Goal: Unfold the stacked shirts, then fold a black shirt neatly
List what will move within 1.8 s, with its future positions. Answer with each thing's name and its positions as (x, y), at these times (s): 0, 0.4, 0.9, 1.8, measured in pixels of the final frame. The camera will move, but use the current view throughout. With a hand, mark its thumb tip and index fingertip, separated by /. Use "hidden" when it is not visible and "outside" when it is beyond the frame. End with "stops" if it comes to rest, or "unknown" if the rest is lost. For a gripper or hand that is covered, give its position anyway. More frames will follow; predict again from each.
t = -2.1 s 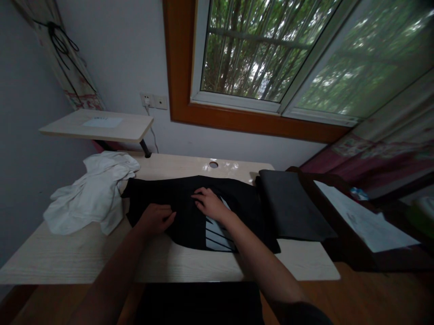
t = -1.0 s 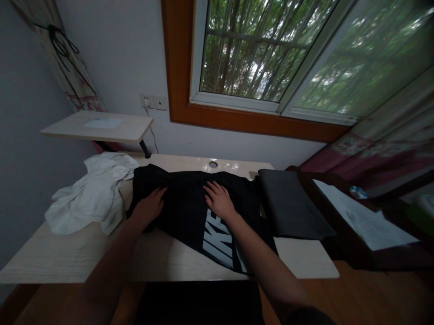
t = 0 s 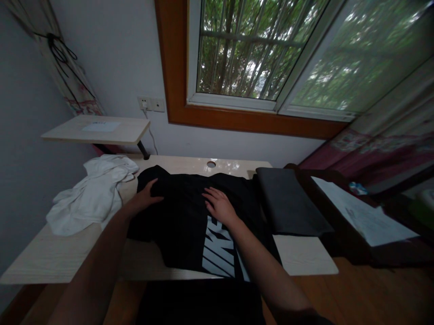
black Nike T-shirt: (199, 222) (199, 224) (195, 221) (197, 231)
left hand: (163, 196)/(157, 180) (158, 185)/(157, 166) (151, 173)/(140, 153) (170, 191)/(155, 160)
right hand: (208, 203)/(202, 195) (208, 202)/(203, 193) (195, 196)/(194, 183) (182, 206)/(182, 185)

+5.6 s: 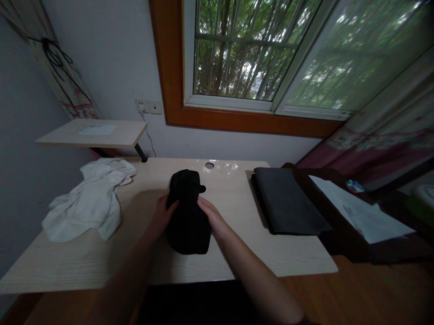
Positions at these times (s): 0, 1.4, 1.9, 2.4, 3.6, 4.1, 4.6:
black Nike T-shirt: (187, 213) (91, 199) (90, 203) hidden hidden (80, 203) (80, 203)
left hand: (176, 202)/(175, 194) (88, 172)/(80, 158) (97, 177)/(96, 162) unknown
right hand: (200, 200)/(191, 195) (197, 211)/(189, 208) (196, 212)/(190, 209) (197, 212)/(190, 209) (192, 218)/(187, 218) (196, 212)/(191, 209) (251, 200)/(257, 193)

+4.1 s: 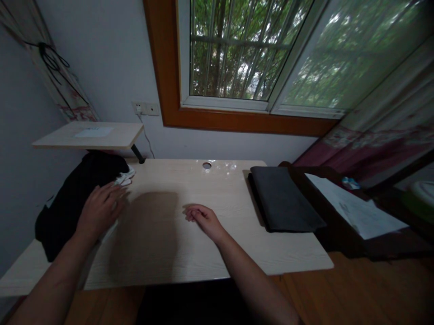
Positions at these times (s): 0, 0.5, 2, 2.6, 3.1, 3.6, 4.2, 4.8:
gray T-shirt with black lettering: (284, 199) (284, 199) (282, 198) (211, 185) (200, 196) (189, 206) (183, 207) (182, 206)
left hand: (121, 202)/(126, 191) (165, 204)/(171, 196) (165, 205)/(170, 200) (155, 198)/(158, 192) (152, 197)/(156, 192) (161, 201)/(164, 197) (161, 203)/(164, 191) (162, 206)/(164, 194)
right hand: (193, 211)/(187, 209) (246, 198)/(253, 191) (261, 195)/(276, 191) (209, 198)/(209, 189) unknown

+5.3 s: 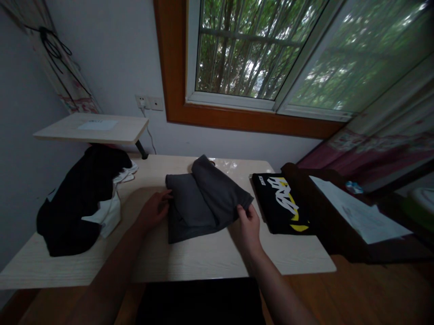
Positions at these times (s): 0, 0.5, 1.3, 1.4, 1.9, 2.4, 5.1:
left hand: (167, 205)/(171, 191) (170, 206)/(178, 197) (171, 206)/(177, 195) (169, 206)/(176, 194) (170, 209)/(180, 203) (171, 210)/(180, 205) (180, 221)/(185, 219)
right hand: (239, 206)/(237, 201) (252, 209)/(258, 205) (196, 217)/(194, 213) (205, 209)/(203, 207) (232, 207)/(234, 207) (223, 211)/(224, 211) (223, 213)/(222, 204)

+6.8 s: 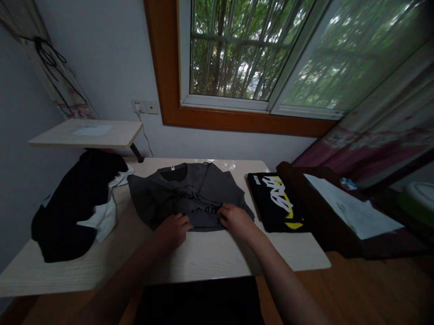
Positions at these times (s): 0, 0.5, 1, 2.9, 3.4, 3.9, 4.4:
gray T-shirt with black lettering: (191, 197) (195, 213) (196, 226) (192, 189) (210, 207) (188, 212) (186, 209)
left hand: (184, 234)/(192, 230) (110, 210)/(116, 212) (159, 211)/(166, 209) (173, 151)/(180, 146) (207, 227)/(190, 180) unknown
right hand: (222, 219)/(217, 216) (281, 189)/(276, 188) (258, 198)/(251, 199) (207, 201)/(205, 188) (211, 199)/(209, 192) (196, 228)/(204, 178) (193, 216)/(204, 183)

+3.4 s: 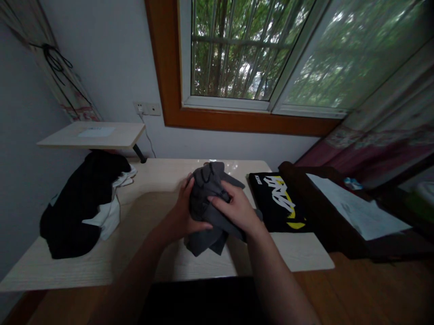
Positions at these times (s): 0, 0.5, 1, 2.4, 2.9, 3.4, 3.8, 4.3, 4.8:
gray T-shirt with black lettering: (210, 206) (188, 210) (187, 208) (75, 187) (80, 189) (85, 191) (91, 192) (89, 188) (90, 186)
right hand: (211, 197)/(208, 191) (196, 226)/(204, 177) (193, 215)/(204, 183) (188, 215)/(181, 213) (188, 216)/(182, 218) stops

